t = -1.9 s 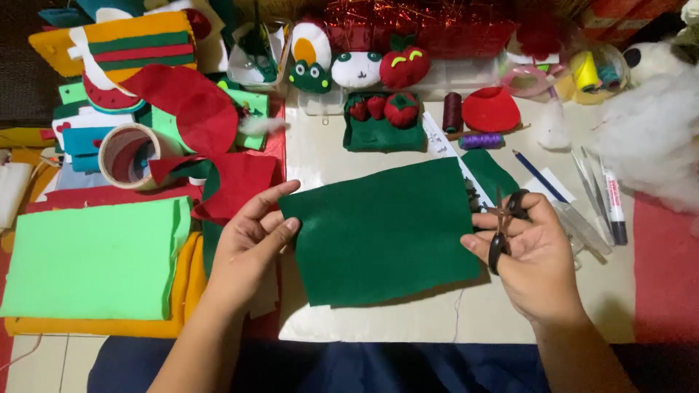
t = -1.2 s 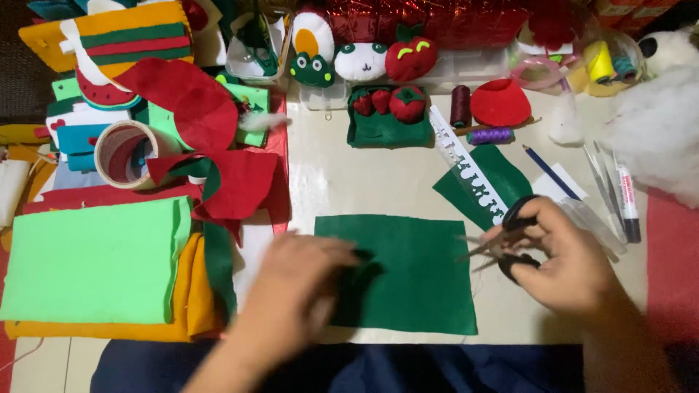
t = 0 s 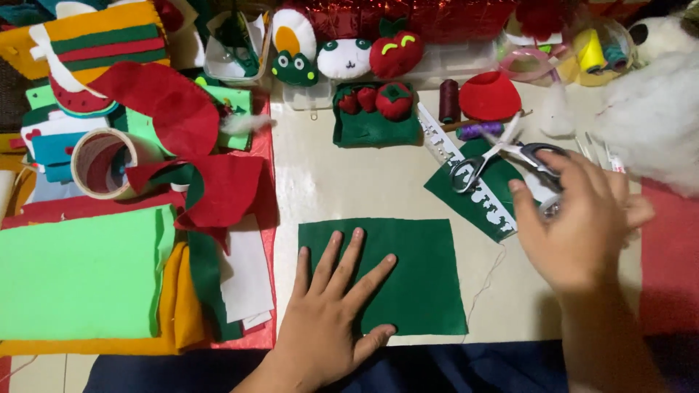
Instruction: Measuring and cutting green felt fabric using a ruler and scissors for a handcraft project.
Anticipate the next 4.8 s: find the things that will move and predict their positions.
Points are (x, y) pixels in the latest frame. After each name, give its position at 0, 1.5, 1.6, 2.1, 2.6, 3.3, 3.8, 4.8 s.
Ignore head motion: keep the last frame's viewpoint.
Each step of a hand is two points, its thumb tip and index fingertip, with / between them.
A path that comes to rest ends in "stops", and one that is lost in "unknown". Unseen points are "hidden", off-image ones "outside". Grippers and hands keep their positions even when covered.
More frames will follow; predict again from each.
large dark green felt rectangle: (382, 276) (365, 268) (368, 271) (381, 271) (380, 310) stops
black-handled scissors: (502, 150) (471, 148) stops
clear ruler with cartoon print: (467, 172) (510, 247) (507, 283) (473, 224) (381, 230) (356, 206) (359, 193) (356, 230)
left hand: (398, 330)/(392, 256) (418, 348)/(396, 268) (422, 377)/(413, 285) (419, 363)/(444, 327) (424, 377)/(412, 298) (344, 295)/(357, 252) (371, 295)/(361, 235) (377, 321)/(374, 316)
right hand: (516, 182)/(541, 159) (552, 313)/(528, 282) (571, 340)/(537, 310) (492, 261)/(492, 249) (465, 248)/(444, 234) (442, 252)/(409, 228) (445, 257)/(425, 231) (429, 301)/(420, 251)

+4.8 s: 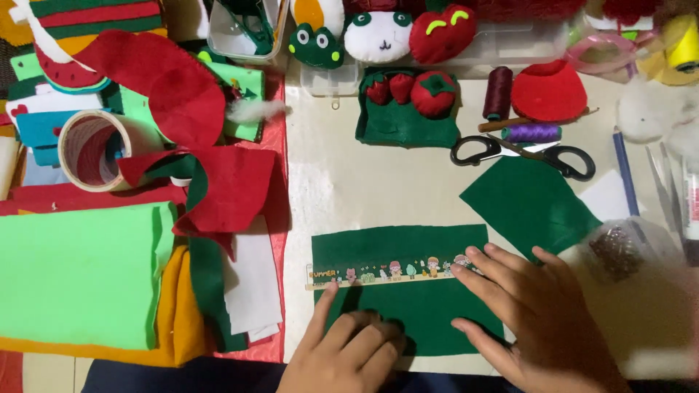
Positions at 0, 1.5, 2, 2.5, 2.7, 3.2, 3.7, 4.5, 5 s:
clear ruler with cartoon print: (395, 272) (409, 320) (401, 300) (401, 294) stops
left hand: (401, 348)/(397, 342) (381, 348)/(394, 297) (348, 329)/(367, 292) (353, 311)/(367, 283) (362, 317)/(381, 285) (363, 313)/(378, 285) (363, 313)/(376, 287) (362, 310)/(377, 282) (363, 311)/(380, 282)
right hand: (458, 324)/(452, 269) (465, 352)/(458, 324) (484, 330)/(466, 304) (486, 317)/(474, 298) (480, 323)/(470, 290) (477, 324)/(474, 298) (476, 317)/(467, 290) (481, 322)/(467, 291) (478, 320)/(458, 291)

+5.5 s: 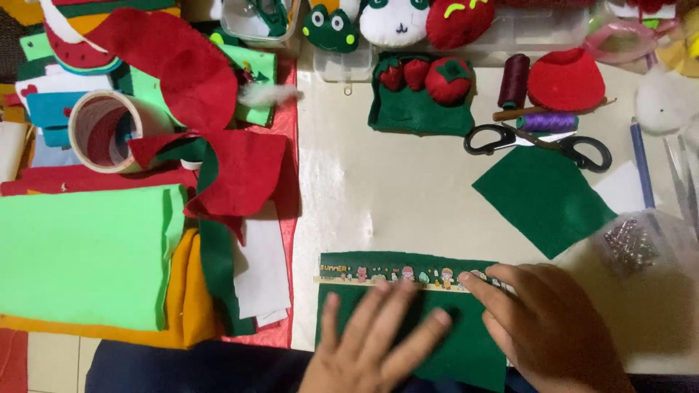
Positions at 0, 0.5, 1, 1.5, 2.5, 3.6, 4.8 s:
clear ruler with cartoon print: (411, 276) (410, 279) (408, 281) (408, 279) (410, 279) (410, 277) (429, 277)
left hand: (424, 351)/(444, 308) (406, 344)/(425, 307) (363, 301)/(385, 270) (368, 304)/(385, 268) (376, 298)/(396, 266) (366, 290)/(395, 260) (387, 288)/(412, 261)
right hand: (488, 306)/(468, 279) (489, 303)/(466, 275) (484, 309)/(465, 276) (486, 310)/(465, 275) (478, 309)/(466, 277) (483, 291)/(455, 257) (508, 293)/(472, 256)

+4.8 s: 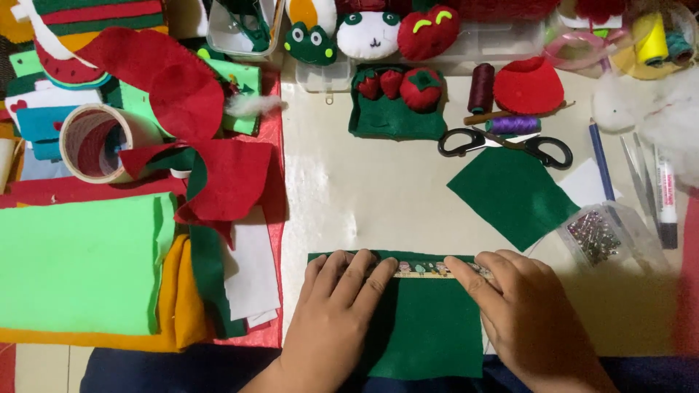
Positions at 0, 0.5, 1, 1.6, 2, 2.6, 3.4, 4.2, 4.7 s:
large dark green felt rectangle: (394, 314) (394, 314) (394, 314) (394, 314) (394, 314) (401, 273) (391, 284) (325, 242) (322, 237)
black-handled scissors: (506, 143) (506, 143) (506, 143) (506, 143) (506, 143) (506, 143) (506, 143) (506, 143) (573, 166)
clear ruler with cartoon print: (402, 267) (396, 268) (388, 268) (401, 213) (414, 216) stops
left hand: (369, 284)/(391, 257) (355, 282)/(380, 257) (341, 285)/(367, 257) (243, 253)/(214, 221) (226, 248)/(192, 220) (322, 309)/(340, 277) (351, 347)/(374, 290) (289, 272)/(310, 223) (283, 271)/(307, 220)
right hand: (483, 285)/(449, 252) (475, 289)/(440, 252) (454, 281)/(426, 257) (484, 247)/(467, 217) (445, 285)/(442, 242) (509, 305)/(526, 287) (443, 303)/(428, 264) (575, 175)/(573, 156) (649, 157)/(654, 161)

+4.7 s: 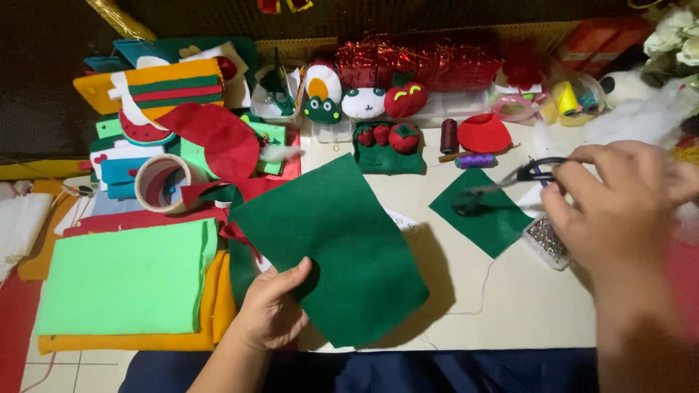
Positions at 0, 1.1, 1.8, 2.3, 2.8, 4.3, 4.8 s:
large dark green felt rectangle: (333, 249) (329, 356) outside (313, 361) outside outside outside
black-handled scissors: (511, 183) outside outside (481, 384) hidden outside outside
left hand: (307, 263)/(323, 230) (234, 392)/(289, 352) outside outside/(211, 352) outside outside outside/(351, 390)
right hand: (557, 173)/(560, 176) outside outside outside outside/(447, 392) outside outside

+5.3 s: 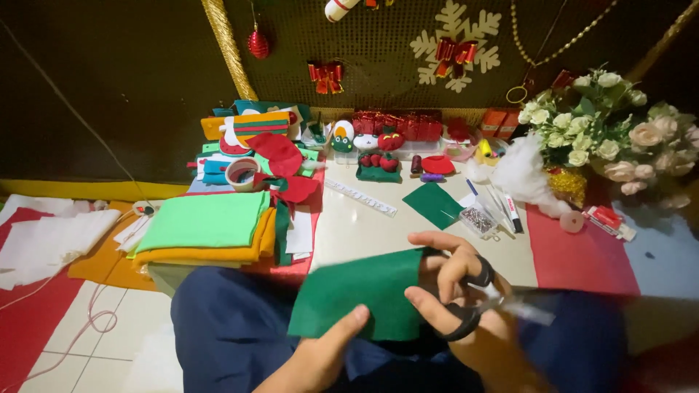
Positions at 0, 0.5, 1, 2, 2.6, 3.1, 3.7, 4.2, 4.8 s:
large dark green felt rectangle: (360, 295) (335, 285) (343, 290) (347, 299) (346, 295) (351, 301) (361, 294) (357, 283) (361, 283)
black-handled scissors: (489, 299) (475, 328) (428, 350) (425, 348) (425, 343) (428, 341) stops
left hand: (359, 310)/(364, 280) (349, 273)/(358, 269) (367, 282)/(375, 280) (372, 305)/(382, 310) (372, 302)/(381, 299) (377, 309)/(386, 305) (386, 318)/(404, 340) (385, 318)/(405, 326) (385, 323)/(404, 325)
right hand: (416, 292)/(448, 303) (443, 365)/(441, 349) outside/(405, 389) outside outside (415, 392)/outside outside (421, 392)/outside (424, 388)/outside

